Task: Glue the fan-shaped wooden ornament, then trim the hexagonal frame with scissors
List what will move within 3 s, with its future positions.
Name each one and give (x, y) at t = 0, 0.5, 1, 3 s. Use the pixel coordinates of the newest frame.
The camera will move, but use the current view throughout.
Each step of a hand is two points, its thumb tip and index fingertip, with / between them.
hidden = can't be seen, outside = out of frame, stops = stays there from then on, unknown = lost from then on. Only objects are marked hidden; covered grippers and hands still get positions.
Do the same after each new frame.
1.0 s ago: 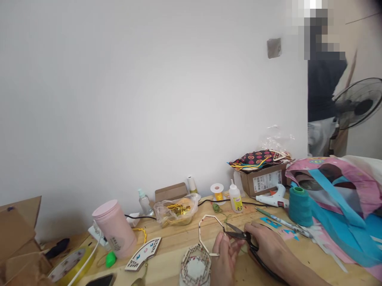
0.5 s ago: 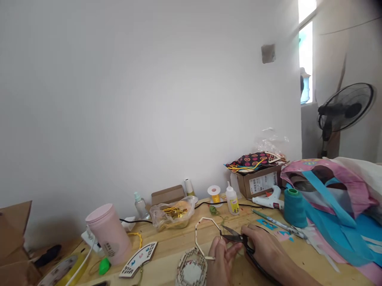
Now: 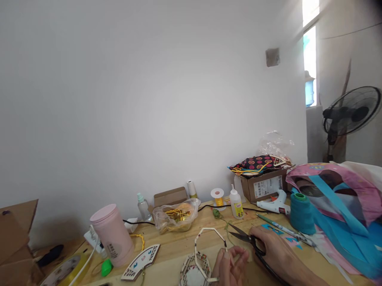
hexagonal wooden frame: (211, 252) (211, 238) (208, 241) (212, 242)
left hand: (226, 247)/(229, 261) (226, 237)/(224, 242) (225, 238)/(227, 249) (229, 240)/(234, 248)
right hand: (261, 249)/(252, 245) (262, 251)/(252, 248) (259, 242)/(250, 240) (259, 240)/(250, 239)

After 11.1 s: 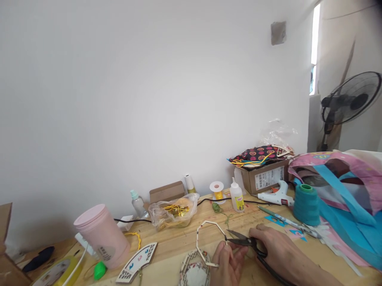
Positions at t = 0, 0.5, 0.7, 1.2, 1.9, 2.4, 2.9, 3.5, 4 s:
left hand: (230, 240)/(227, 256) (229, 242)/(228, 256) (229, 242)/(229, 253) (231, 240)/(231, 255) (229, 239)/(231, 251) (228, 238)/(229, 254) (228, 238)/(229, 256) (229, 240)/(228, 254) (229, 241)/(228, 248)

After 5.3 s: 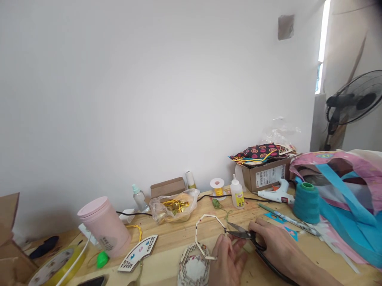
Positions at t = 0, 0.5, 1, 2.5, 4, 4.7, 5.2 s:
black-handled scissors: (250, 235) (249, 236) (248, 235) (249, 237) (254, 229) (259, 237) (260, 225)
hexagonal wooden frame: (211, 237) (210, 236) (208, 236) (210, 237) (219, 237) (235, 245) (226, 234)
left hand: (226, 232)/(229, 245) (225, 232)/(228, 242) (224, 231)/(228, 236) (225, 233)/(224, 234) (237, 237)/(241, 247) (243, 243)/(245, 241) (243, 237)/(248, 260)
right hand: (264, 242)/(255, 241) (262, 242)/(253, 242) (265, 242)/(256, 241) (264, 243)/(255, 243) (258, 237)/(244, 230) (247, 234)/(240, 230) (246, 224)/(248, 225)

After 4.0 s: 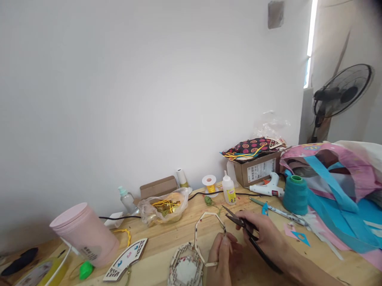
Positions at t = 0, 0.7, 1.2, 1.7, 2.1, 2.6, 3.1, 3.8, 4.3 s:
black-handled scissors: (245, 226) (250, 234) (251, 222) (249, 225) (246, 223) (239, 232) stops
hexagonal wooden frame: (209, 238) (226, 243) (217, 233) (217, 235) (202, 231) (199, 234) stops
left hand: (228, 236)/(232, 245) (234, 241)/(237, 239) (234, 236)/(238, 260) (236, 240)/(241, 263) (218, 232)/(221, 248) (217, 232)/(221, 240) (217, 231)/(221, 236) stops
right hand: (249, 234)/(235, 228) (238, 232)/(231, 228) (237, 222)/(239, 223) (234, 231)/(234, 221) (246, 236)/(238, 224) (250, 242)/(239, 234) (249, 238)/(240, 232) (250, 238)/(240, 231) (250, 240)/(242, 233)

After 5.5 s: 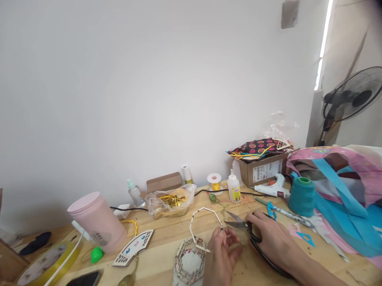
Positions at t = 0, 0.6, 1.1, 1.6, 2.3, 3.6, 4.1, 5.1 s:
black-handled scissors: (248, 226) (249, 222) (245, 226) (245, 230) (244, 232) (243, 230) (243, 232) (256, 220)
left hand: (225, 228)/(230, 233) (226, 229)/(230, 238) (226, 229)/(231, 237) (224, 227)/(227, 237) (223, 228)/(223, 231) (221, 228)/(224, 230) (224, 229)/(224, 231) (230, 230)/(234, 247)
right hand: (259, 234)/(248, 228) (258, 230)/(248, 222) (257, 231)/(247, 227) (257, 237)/(245, 232) (257, 237)/(248, 237) (257, 234)/(248, 235) (257, 235)/(248, 236) (246, 219)/(237, 212)

